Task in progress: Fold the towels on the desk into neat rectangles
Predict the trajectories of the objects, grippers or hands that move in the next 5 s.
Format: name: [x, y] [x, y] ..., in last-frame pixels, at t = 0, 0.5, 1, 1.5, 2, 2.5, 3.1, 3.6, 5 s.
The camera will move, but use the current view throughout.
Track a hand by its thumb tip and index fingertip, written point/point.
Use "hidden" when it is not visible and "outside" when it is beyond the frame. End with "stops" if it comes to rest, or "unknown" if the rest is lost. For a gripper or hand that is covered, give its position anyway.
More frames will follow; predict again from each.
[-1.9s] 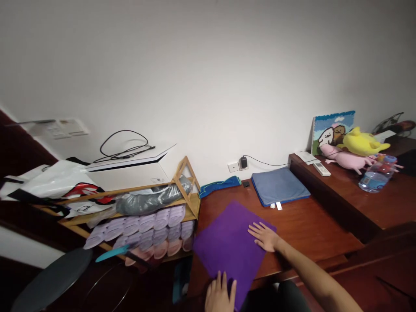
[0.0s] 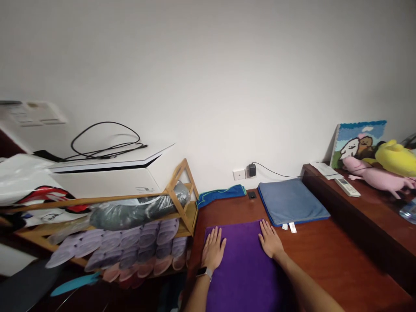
left hand: [224, 240]/[221, 228] [216, 237]/[211, 228] [268, 256]/[264, 240] [219, 273]/[215, 255] [257, 300]/[250, 274] [224, 304]/[219, 279] [228, 285]/[223, 263] [221, 289]/[216, 266] [224, 258]/[218, 242]
right hand: [259, 233]/[260, 221] [259, 231]/[259, 220] [264, 252]/[262, 238] [267, 255]/[268, 240] [274, 290]/[273, 268] [280, 287]/[278, 266] [271, 274]/[269, 255] [264, 249]/[264, 236] [260, 235]/[260, 223]

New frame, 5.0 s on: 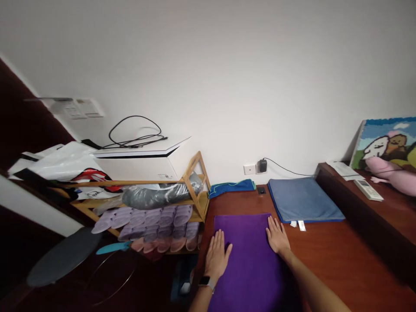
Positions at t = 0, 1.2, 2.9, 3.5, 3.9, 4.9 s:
purple towel: [247, 258] [247, 258] [246, 260] [254, 277] outside [306, 175]
left hand: [232, 243]/[226, 228] [236, 226]/[231, 214] outside outside outside/[221, 307] [287, 187]/[289, 188]
right hand: [267, 226]/[268, 216] [264, 222]/[265, 212] outside outside outside [362, 179]/[352, 177]

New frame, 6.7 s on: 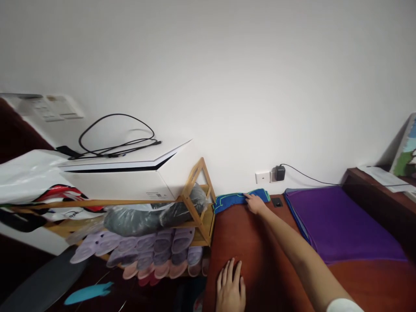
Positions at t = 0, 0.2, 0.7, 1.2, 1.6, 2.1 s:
blue towel with green trim: [239, 199] [240, 199] [242, 190] hidden hidden hidden
right hand: [249, 203]/[246, 202] [245, 202]/[242, 200] [259, 159]/[248, 128] unknown

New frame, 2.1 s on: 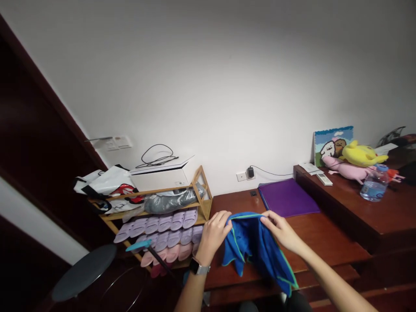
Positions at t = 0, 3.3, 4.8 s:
left hand: [228, 221]/[234, 214] [212, 294]/[217, 290] [286, 227]/[284, 218]
right hand: [261, 219]/[260, 224] [315, 261]/[308, 257] [293, 223]/[294, 215]

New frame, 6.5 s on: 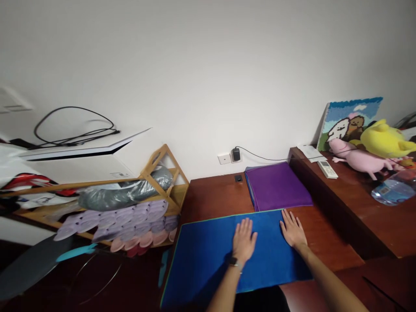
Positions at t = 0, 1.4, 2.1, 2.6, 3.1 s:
left hand: [254, 234]/[252, 221] [212, 261]/[210, 245] [218, 277]/[220, 259] [177, 238]/[178, 232] [180, 223]/[181, 224]
right hand: [281, 222]/[282, 211] [289, 241]/[287, 227] [291, 265]/[287, 247] [285, 211]/[285, 211] unknown

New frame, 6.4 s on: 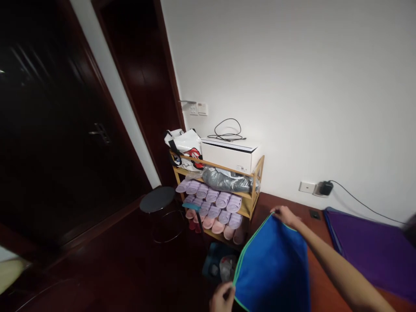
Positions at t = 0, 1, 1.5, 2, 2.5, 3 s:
blue towel with green trim: [273, 269] outside [307, 276] [297, 279] [297, 279] [294, 283]
right hand: [273, 214]/[271, 213] outside [345, 304]/[336, 287] outside/[340, 302] outside [335, 253]/[334, 251]

